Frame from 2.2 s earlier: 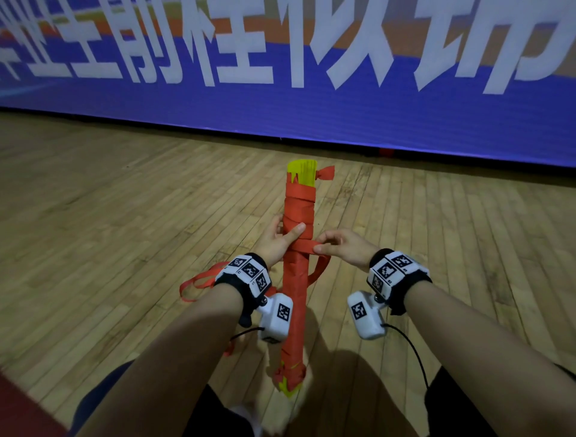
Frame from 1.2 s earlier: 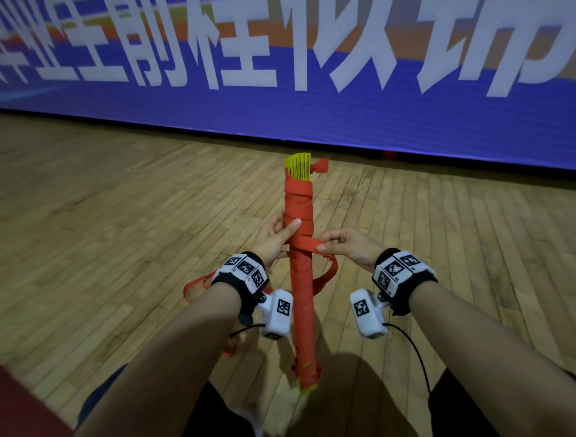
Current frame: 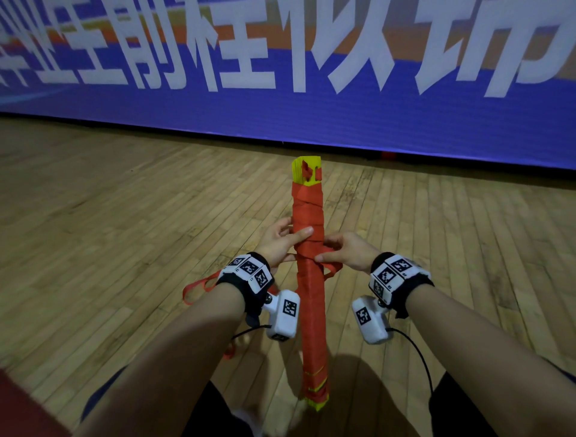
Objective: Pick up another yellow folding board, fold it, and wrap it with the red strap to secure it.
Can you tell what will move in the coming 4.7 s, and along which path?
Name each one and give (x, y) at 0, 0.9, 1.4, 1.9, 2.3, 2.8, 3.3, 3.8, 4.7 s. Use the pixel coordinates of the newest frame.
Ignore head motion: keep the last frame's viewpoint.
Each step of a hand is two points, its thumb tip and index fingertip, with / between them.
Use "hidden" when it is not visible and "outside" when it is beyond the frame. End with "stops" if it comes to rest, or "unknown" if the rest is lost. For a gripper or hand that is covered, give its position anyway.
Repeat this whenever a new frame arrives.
yellow folding board bundle wrapped in red: (311, 273) (308, 271) (316, 270) (315, 263) (322, 269) (328, 266) (315, 270) (299, 278) (301, 282)
red strap: (328, 261) (328, 258) (337, 257) (335, 252) (342, 256) (347, 258) (338, 267) (321, 276) (327, 281)
left hand: (311, 228)/(306, 220) (313, 233)/(297, 218) (316, 228)/(315, 221) (322, 223)/(307, 219) (323, 229)/(321, 225) (336, 237)/(319, 226) (326, 241)/(308, 231) (307, 249)/(288, 241) (310, 256)/(291, 248)
right hand: (315, 257)/(309, 247) (315, 252)/(312, 250) (324, 253)/(320, 248) (322, 247)/(319, 243) (329, 253)/(329, 252) (333, 257)/(333, 253) (329, 267)/(331, 257) (311, 283)/(311, 264) (317, 279)/(319, 276)

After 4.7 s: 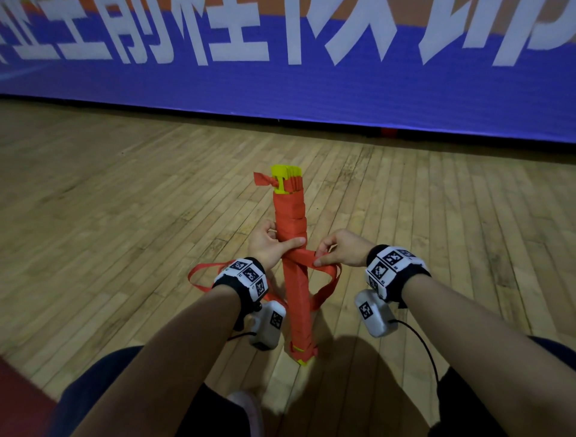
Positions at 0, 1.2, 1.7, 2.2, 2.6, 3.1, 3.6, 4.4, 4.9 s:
yellow folding board bundle wrapped in red: (295, 266) (290, 259) (291, 258) (309, 265) (314, 258) (313, 247) (321, 247) stops
red strap: (322, 264) (317, 255) (323, 254) (330, 256) (329, 249) (330, 234) (338, 232) (339, 227) (343, 226)
left hand: (305, 239)/(284, 231) (298, 231)/(276, 226) (300, 232)/(277, 225) (306, 239)/(300, 225) (307, 221)/(307, 211) (320, 235)/(314, 205) (318, 233)/(312, 214) (321, 227)/(308, 205) (321, 225)/(313, 214)
right hand: (312, 263)/(314, 260) (311, 252)/(320, 254) (318, 251)/(319, 242) (321, 247)/(322, 248) (323, 240)/(324, 238) (323, 220)/(328, 221) (325, 218)/(335, 219) (329, 210)/(335, 211) (333, 210)/(339, 210)

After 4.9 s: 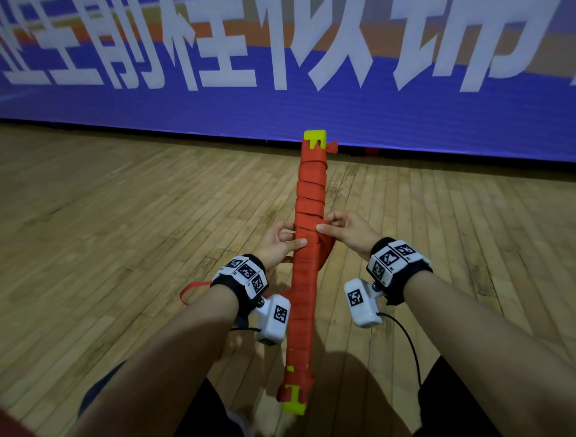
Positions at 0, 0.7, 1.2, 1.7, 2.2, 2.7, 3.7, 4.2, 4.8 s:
yellow folding board bundle wrapped in red: (306, 262) (300, 268) (301, 267) (299, 266) (293, 265) (288, 267) (271, 266) (272, 268) (271, 271)
red strap: (325, 241) (320, 245) (319, 241) (321, 237) (316, 239) (314, 237) (293, 252) (301, 248) (309, 244)
left hand: (305, 241)/(297, 231) (312, 249)/(296, 230) (312, 245)/(292, 221) (311, 247)/(291, 222) (303, 244)/(284, 221) (296, 245)/(279, 222) (277, 246)/(264, 222) (277, 246)/(268, 221) (278, 248)/(269, 224)
right hand: (316, 227)/(321, 227) (313, 229)/(323, 224) (312, 234)/(316, 233) (322, 232)/(326, 228) (318, 236)/(316, 234) (319, 236)/(319, 229) (288, 241)/(292, 246) (296, 235)/(301, 236) (291, 229)/(293, 243)

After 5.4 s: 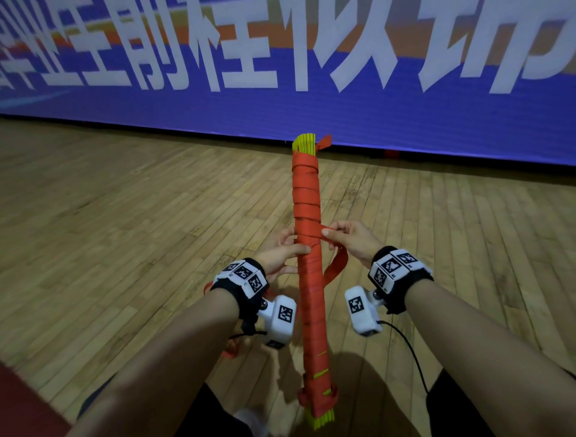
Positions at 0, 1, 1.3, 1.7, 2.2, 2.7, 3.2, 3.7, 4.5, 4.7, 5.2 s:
yellow folding board bundle wrapped in red: (311, 269) (326, 259) (324, 257) (325, 247) (327, 253) (328, 255) (329, 257) (326, 256) (331, 254) (327, 256) (323, 255)
red strap: (338, 250) (352, 251) (356, 252) (356, 250) (358, 252) (361, 248) (359, 249) (352, 252) (354, 251) (348, 247) (335, 236)
left hand: (310, 250)/(308, 233) (339, 252)/(332, 236) (336, 254)/(322, 232) (332, 245)/(317, 227) (342, 247)/(322, 231) (336, 245)/(325, 227) (343, 249)/(329, 229) (339, 247)/(323, 223) (336, 234)/(326, 229) (331, 230)/(323, 225) (325, 221)/(319, 219)
right hand: (321, 230)/(324, 237) (331, 226)/(331, 227) (334, 229)/(331, 228) (331, 222)/(332, 221) (332, 224)/(338, 230) (339, 230)/(343, 229) (336, 227)/(341, 222) (334, 235)/(341, 222) (337, 235)/(336, 226) (342, 232)/(349, 220) (342, 238)/(336, 232)

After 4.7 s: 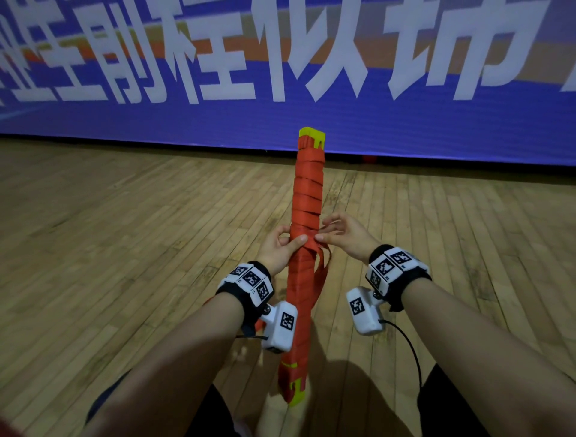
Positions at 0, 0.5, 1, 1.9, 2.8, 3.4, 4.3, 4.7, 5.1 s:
red strap: (321, 250) (309, 241) (308, 239) (321, 251) (317, 249) (314, 250) (324, 251) (323, 254) (320, 256)
left hand: (305, 235)/(297, 231) (298, 227)/(293, 226) (296, 226)/(292, 224) (299, 231)/(300, 226) (296, 230)/(296, 230) (294, 230)/(292, 230) (304, 238)/(290, 227) (310, 236)/(302, 235) (301, 237)/(295, 232)
right hand: (315, 236)/(321, 224) (316, 242)/(310, 237) (310, 249)/(314, 236) (319, 238)/(317, 240) (313, 241)/(316, 235) (310, 245)/(314, 246) (313, 236)/(315, 238) (305, 237)/(309, 240) (310, 247)/(317, 244)

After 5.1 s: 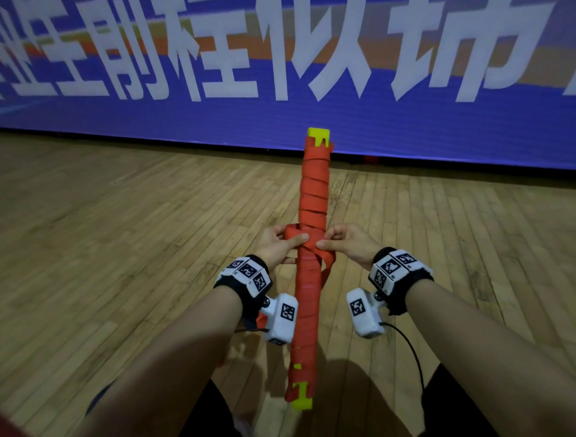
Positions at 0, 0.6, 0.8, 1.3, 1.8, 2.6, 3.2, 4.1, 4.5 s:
yellow folding board bundle wrapped in red: (310, 261) (307, 260) (307, 262) (299, 275) (306, 279) (303, 268) (300, 270) (303, 272) (306, 276)
red strap: (325, 254) (325, 253) (325, 254) (327, 271) (331, 274) (323, 263) (326, 260) stops
left hand: (306, 235)/(300, 230) (308, 222)/(302, 221) (301, 221)/(299, 224) (295, 241)/(293, 240) (303, 251)/(302, 247) (314, 248)/(299, 235) (305, 242)/(295, 235) (300, 232)/(298, 232) (303, 228)/(313, 234)
right hand: (315, 245)/(322, 242) (314, 239)/(321, 238) (316, 241)/(322, 239) (317, 264)/(311, 263) (324, 266)/(323, 271) (313, 249)/(310, 254) (312, 260)/(312, 254) (312, 251)/(314, 257) (312, 248)/(309, 248)

